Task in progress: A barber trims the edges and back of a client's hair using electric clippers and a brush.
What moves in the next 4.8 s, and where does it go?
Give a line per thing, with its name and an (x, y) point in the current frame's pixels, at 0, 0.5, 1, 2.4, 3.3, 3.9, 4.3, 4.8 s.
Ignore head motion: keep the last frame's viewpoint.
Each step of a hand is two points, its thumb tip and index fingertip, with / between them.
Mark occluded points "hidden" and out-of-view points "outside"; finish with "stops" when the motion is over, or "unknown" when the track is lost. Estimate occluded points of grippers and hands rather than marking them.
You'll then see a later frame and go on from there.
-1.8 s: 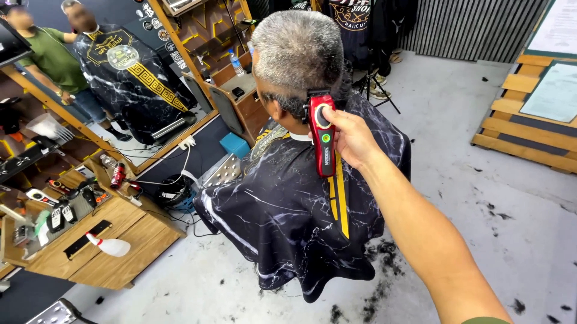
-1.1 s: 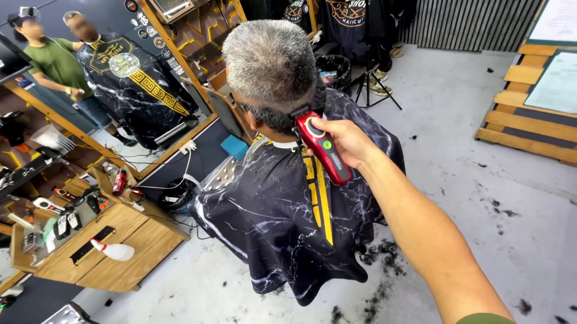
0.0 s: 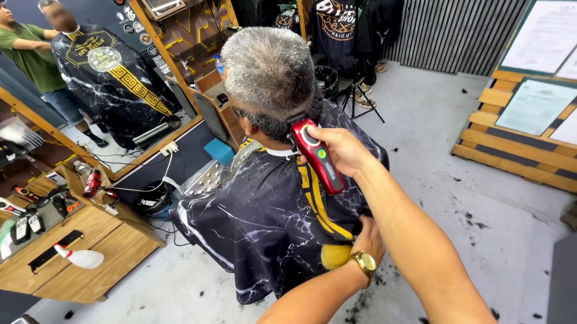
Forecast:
red electric hair clipper: (317, 155) (303, 159) (307, 155) (252, 192) (186, 205) (126, 198) stops
white neck brush with yellow bristles: (341, 256) (353, 232) (360, 225) (298, 280) (219, 310) (197, 310) stops
cape-draped barber chair: (290, 238) (293, 234) (295, 228) (284, 247) (260, 245) (257, 243) (261, 243) (261, 243)
left hand: (378, 249)/(379, 238) (388, 235)/(395, 218) (358, 251)/(362, 237) (332, 269)/(335, 258) (246, 296)/(250, 282) (222, 291)/(225, 280) stops
right hand: (307, 128)/(300, 142) (298, 132)/(294, 139) (301, 129)/(296, 137) (240, 168)/(241, 174) (170, 184)/(181, 185) (116, 180)/(133, 181) (114, 173)/(132, 175) (117, 172)/(134, 175)

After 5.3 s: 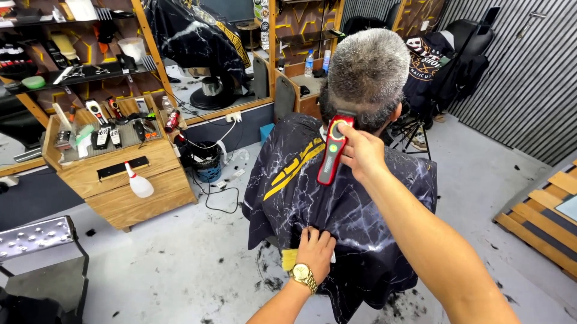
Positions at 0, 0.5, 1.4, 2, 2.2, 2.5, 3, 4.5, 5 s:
red electric hair clipper: (334, 148) (369, 148) (398, 141) (410, 136) (411, 132) (414, 129) (416, 227) (483, 229) (464, 211)
white neck brush with yellow bristles: (294, 259) (295, 260) (300, 261) (299, 265) (299, 265) (299, 264) outside outside (449, 88)
left hand: (324, 254)/(330, 244) (324, 251)/(331, 243) (324, 257)/(329, 245) (323, 259)/(327, 246) (323, 260)/(326, 247) (322, 259)/(324, 246) outside/(322, 311) outside (454, 103)/(458, 94)
right hand: (340, 123)/(342, 131) (367, 123)/(371, 128) (389, 119)/(390, 124) (400, 114)/(399, 119) (403, 112)/(402, 118) (405, 109)/(401, 114) (409, 202)/(393, 217) (475, 226)/(467, 219) (454, 206)/(448, 203)

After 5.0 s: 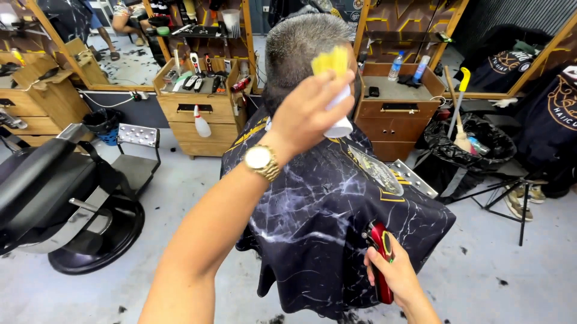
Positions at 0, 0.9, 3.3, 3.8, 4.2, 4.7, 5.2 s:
red electric hair clipper: (380, 261) (355, 126) (327, 135) (320, 141) (310, 134) (299, 135) (291, 137)
white neck brush with yellow bristles: (334, 90) (308, 142) hidden hidden hidden (228, 214) (231, 216)
cape-draped barber chair: (320, 234) (320, 234) (320, 234) (320, 234) (320, 234) (307, 227) (303, 227)
left hand: (343, 111)/(346, 101) (307, 153)/(308, 136) unknown
right hand: (367, 248)/(371, 244) (347, 98)/(344, 112) (319, 111)/(323, 120) (312, 115)/(317, 123) (302, 111)/(308, 119) (293, 112)/(298, 123) (285, 114)/(290, 125)

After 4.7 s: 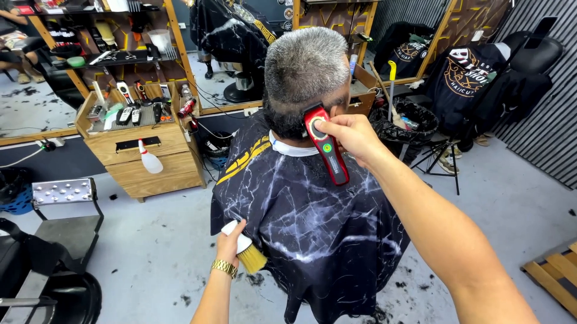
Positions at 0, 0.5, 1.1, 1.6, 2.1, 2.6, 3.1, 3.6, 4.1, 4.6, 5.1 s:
red electric hair clipper: (325, 145) (318, 149) (331, 167) (339, 175) (331, 180) (309, 175) (315, 173) (343, 174) (357, 171) (364, 168) (370, 188)
white neck brush with yellow bristles: (243, 247) (247, 248) (264, 265) (282, 276) (292, 283) stops
cape-draped barber chair: (308, 234) (307, 235) (312, 245) (316, 247) stops
left hand: (245, 220)/(240, 222) (250, 224)/(244, 226) (270, 242)/(267, 243) (289, 253)/(286, 255) (301, 260)/(296, 262) stops
right hand: (315, 124)/(321, 133) (308, 127)/(313, 137) (322, 140)/(326, 152) (333, 148)/(336, 158) (329, 153)/(334, 160) (313, 152)/(319, 156) (318, 151)/(323, 156) (340, 153)/(342, 158) (351, 150)/(354, 157) (358, 148)/(358, 153) (358, 167)/(363, 173)

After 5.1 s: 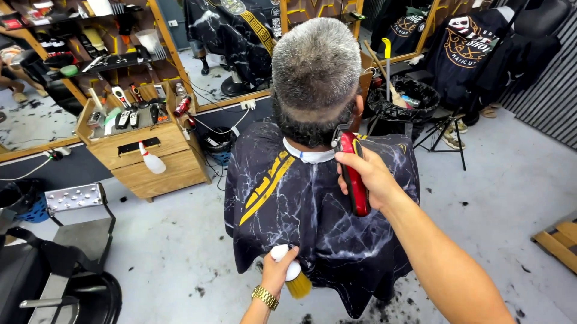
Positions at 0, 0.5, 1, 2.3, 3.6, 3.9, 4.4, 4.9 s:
red electric hair clipper: (352, 173) (307, 165) (310, 162) (345, 153) (368, 143) (372, 136) (377, 127) (379, 121)
right hand: (338, 152)/(345, 158) (306, 143)/(309, 149) (307, 140)/(311, 143) (338, 132)/(338, 139) (354, 121)/(353, 125) (358, 116)/(357, 121) (363, 109)/(360, 113) (365, 104)/(363, 108)

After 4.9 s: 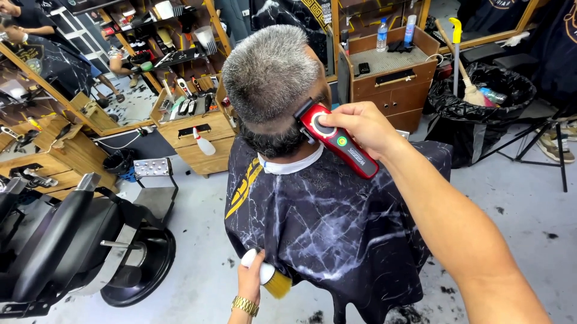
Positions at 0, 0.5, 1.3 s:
red electric hair clipper: (338, 140) (329, 146) (299, 167)
white neck brush with yellow bristles: (267, 273) (267, 274) (264, 285)
left hand: (264, 252)/(265, 252) (265, 252)/(265, 252) (276, 266)/(274, 269)
right hand: (320, 121)/(323, 124) (314, 128)/(318, 129) (290, 146)/(299, 150)

